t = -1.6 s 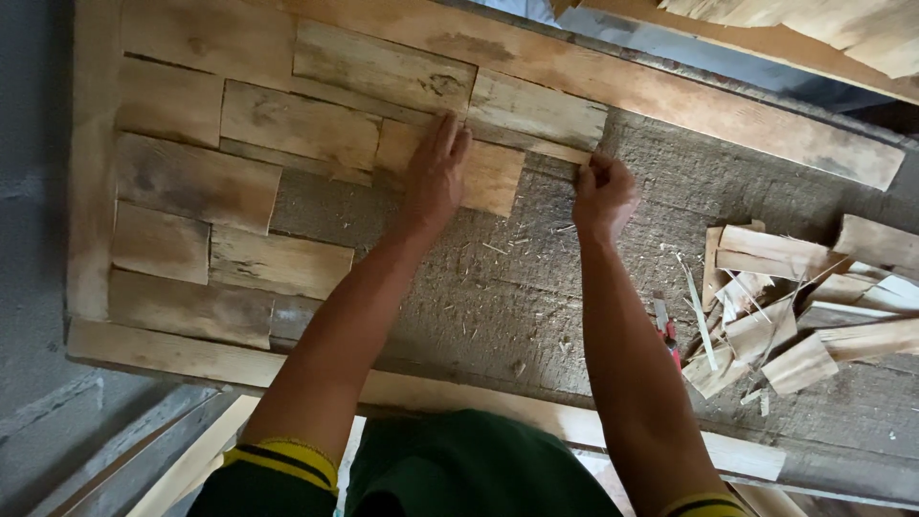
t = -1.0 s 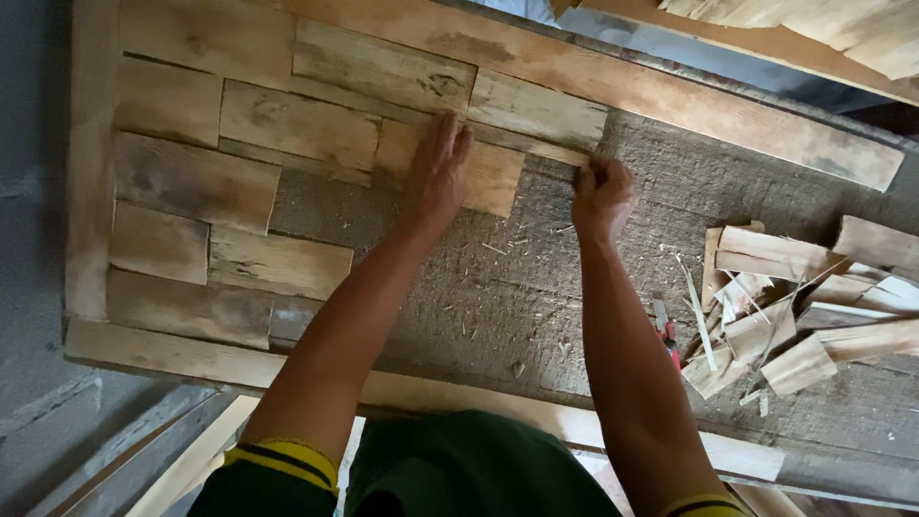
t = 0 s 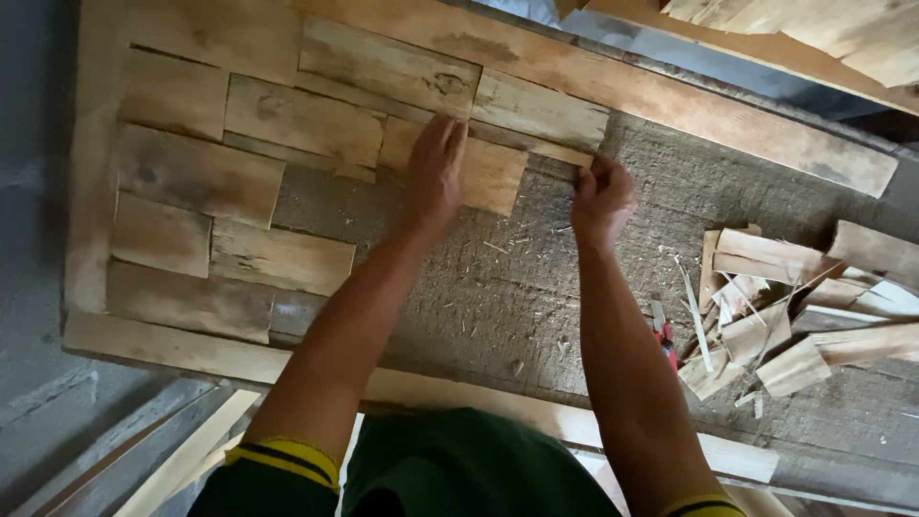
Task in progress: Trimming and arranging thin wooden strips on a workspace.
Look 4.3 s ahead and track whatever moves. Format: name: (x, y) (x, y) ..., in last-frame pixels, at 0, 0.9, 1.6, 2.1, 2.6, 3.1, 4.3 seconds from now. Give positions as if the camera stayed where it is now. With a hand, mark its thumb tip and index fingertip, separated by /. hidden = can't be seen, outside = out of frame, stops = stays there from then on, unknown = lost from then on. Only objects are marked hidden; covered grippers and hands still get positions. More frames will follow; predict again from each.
narrow short wooden strip: (533, 145) (543, 112) stops
left hand: (452, 153)/(460, 119) (475, 357)/(472, 312) (415, 355)/(402, 320) (395, 239)/(361, 188) (410, 196)/(388, 147) (406, 193)/(384, 143) (467, 382)/(478, 345)
right hand: (585, 171)/(597, 159) (567, 263)/(578, 237) (580, 326)/(589, 310) (492, 360)/(502, 344) (494, 394)/(507, 379) (489, 384)/(502, 367) (607, 378)/(622, 373)

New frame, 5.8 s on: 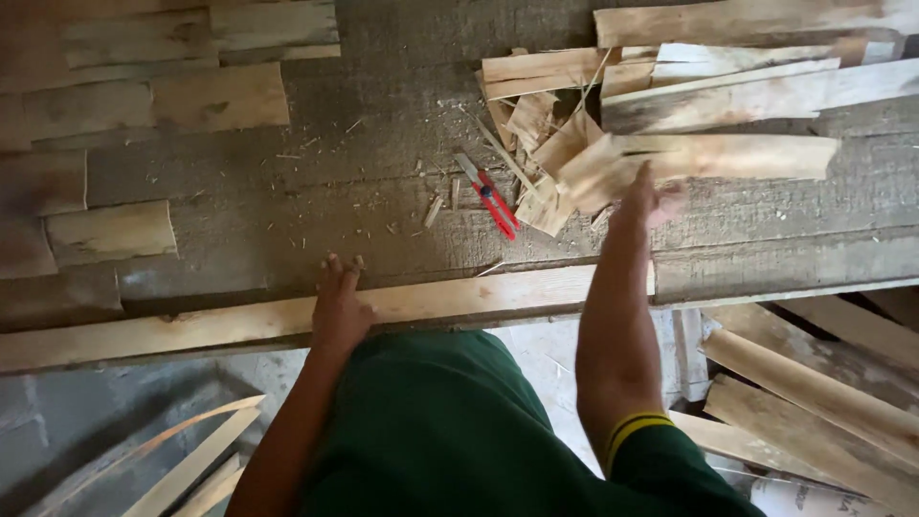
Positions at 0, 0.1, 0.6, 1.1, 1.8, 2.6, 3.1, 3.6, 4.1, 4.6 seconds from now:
wide pale wooden strip: (725, 79) (725, 79) (725, 79) (725, 79) (725, 79) (722, 123) (725, 125) (470, 131) (260, 174) (194, 206)
long greyish wooden strip: (768, 98) (768, 98) (768, 98) (768, 132) (769, 132) (752, 125) stops
left hand: (373, 308)/(357, 257) (373, 308)/(356, 258) (372, 309)/(358, 259) (373, 306)/(358, 257) (371, 303)/(354, 257) (370, 304)/(351, 255) (372, 302)/(354, 256) (387, 217)/(395, 200) (277, 230)/(276, 212) (254, 239)/(263, 252)
right hand: (640, 164)/(651, 171) (657, 154)/(691, 149) (668, 137)/(656, 113) (665, 140)/(669, 145) (656, 166)/(674, 173) (647, 128)/(646, 133) (652, 123)/(649, 140) (439, 232)/(430, 222) (428, 179)/(420, 169) (365, 187)/(357, 177)

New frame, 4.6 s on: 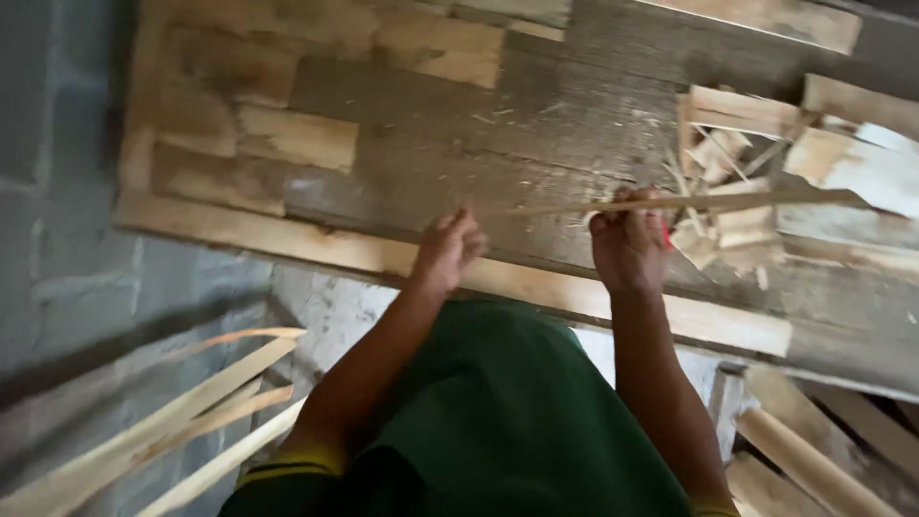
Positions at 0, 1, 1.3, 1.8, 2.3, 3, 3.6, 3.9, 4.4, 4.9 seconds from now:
wide pale wooden strip: (668, 203) (453, 183) (462, 173) (459, 163) (428, 120) (419, 112) (413, 110) (406, 110) (413, 112) (397, 106)
left hand: (462, 210)/(463, 223) (339, 190)/(339, 181) (341, 187)/(342, 169) (343, 183)/(347, 171) (266, 139)/(251, 109) (276, 135)/(241, 98) (280, 136)/(243, 99) (278, 135)/(246, 100) (281, 138)/(251, 102) (274, 134)/(247, 100)
right hand: (641, 201)/(640, 190) (558, 209)/(593, 187) (555, 201)/(563, 200) (501, 185)/(496, 187) (475, 147)/(471, 146) (468, 136)/(468, 137) (469, 136)/(465, 134) (461, 135)/(460, 140) (466, 138)/(462, 142) (452, 137)/(453, 145)

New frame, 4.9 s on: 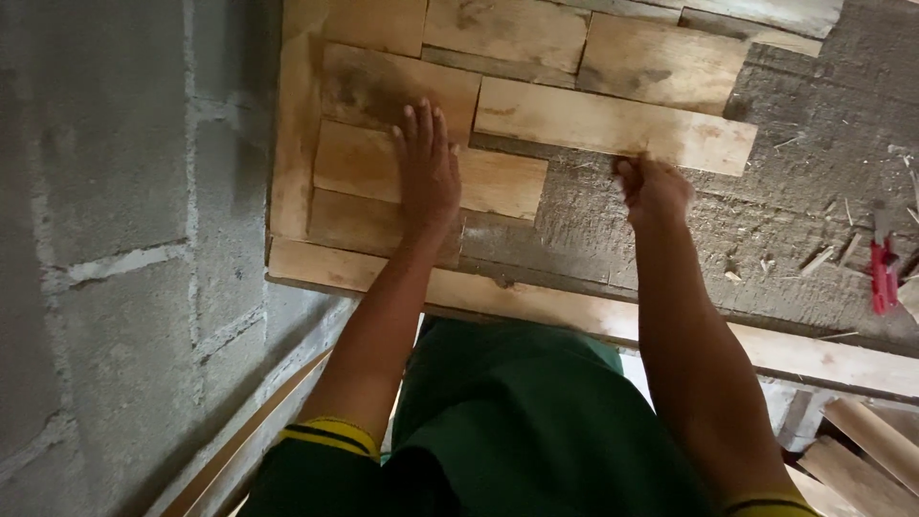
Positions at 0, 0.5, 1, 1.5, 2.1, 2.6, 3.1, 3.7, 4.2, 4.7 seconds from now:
red utility knife: (882, 267) (882, 267) (882, 267) (882, 267) (882, 267) (882, 267) (882, 267) (882, 267) (856, 255) (849, 246)
left hand: (455, 144)/(437, 105) (456, 149)/(439, 108) (519, 196)/(516, 156) (527, 199)/(516, 152) (532, 198)/(515, 151) (536, 201)/(516, 150) (534, 199)/(516, 151) (532, 198)/(522, 151) (554, 200)/(542, 148) (625, 199)/(625, 157)
right hand: (646, 153)/(641, 160) (642, 155)/(638, 165) (686, 185)/(754, 155) (681, 191)/(721, 163) (688, 187)/(720, 166) (686, 187)/(722, 165) (689, 187)/(724, 164) (727, 210)/(773, 190) (842, 270)/(859, 265) (821, 259)/(824, 253)

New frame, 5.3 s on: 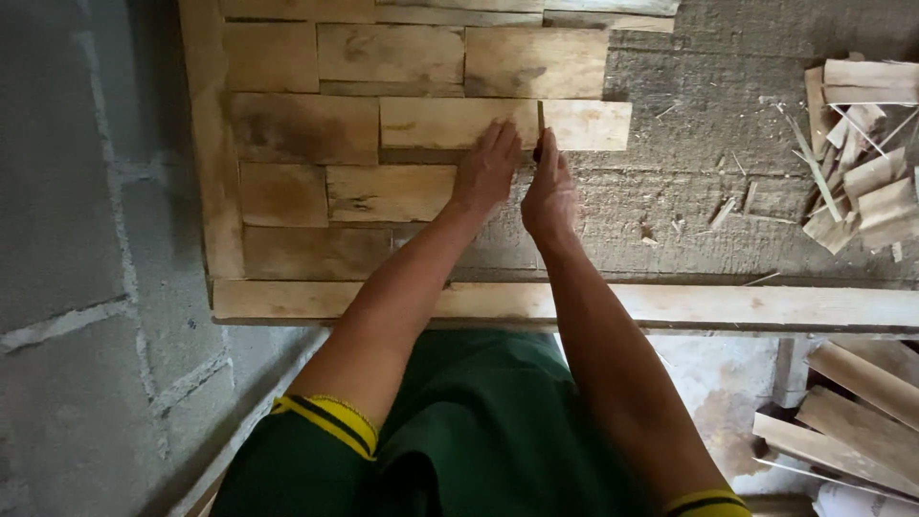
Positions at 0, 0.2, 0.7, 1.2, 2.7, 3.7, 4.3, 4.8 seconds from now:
red utility knife: (541, 144) (537, 143) (534, 147) (532, 149) (534, 170) (545, 149) (539, 139) (534, 132)
left hand: (509, 164)/(516, 134) (505, 163)/(517, 132) (507, 160)/(517, 136) (516, 149)/(515, 123) (522, 134)/(521, 119) (524, 138)/(516, 146) (517, 149)/(518, 145) (523, 142)/(514, 105)
right hand: (543, 181)/(555, 129) (537, 175)/(550, 127) (535, 188)/(548, 128) (533, 174)/(540, 128) (545, 197)/(539, 162) (546, 170)/(555, 135) (541, 166)/(550, 123) (535, 161)/(541, 114)

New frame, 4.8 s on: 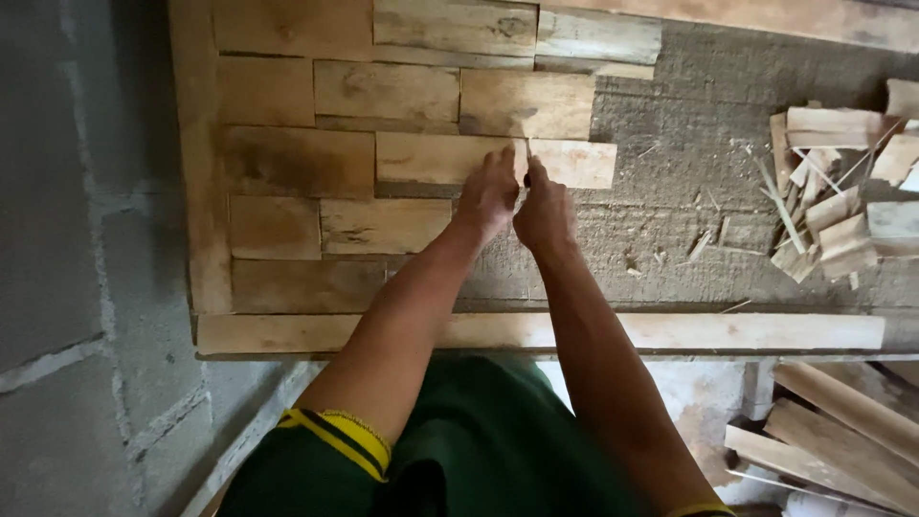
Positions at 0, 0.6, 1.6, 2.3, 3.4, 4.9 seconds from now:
red utility knife: (528, 177) (529, 211) (528, 186) (526, 183) (526, 231) (655, 227)
left hand: (515, 182)/(507, 146) (519, 176)/(514, 167) (516, 194)/(512, 184) (517, 194)/(511, 179) (515, 184)/(510, 174) (509, 177)/(508, 163)
right hand: (528, 201)/(533, 157) (535, 231)/(526, 205) (523, 206)/(538, 172) (520, 202)/(537, 165) (536, 254)/(530, 219) (609, 160)/(624, 146)

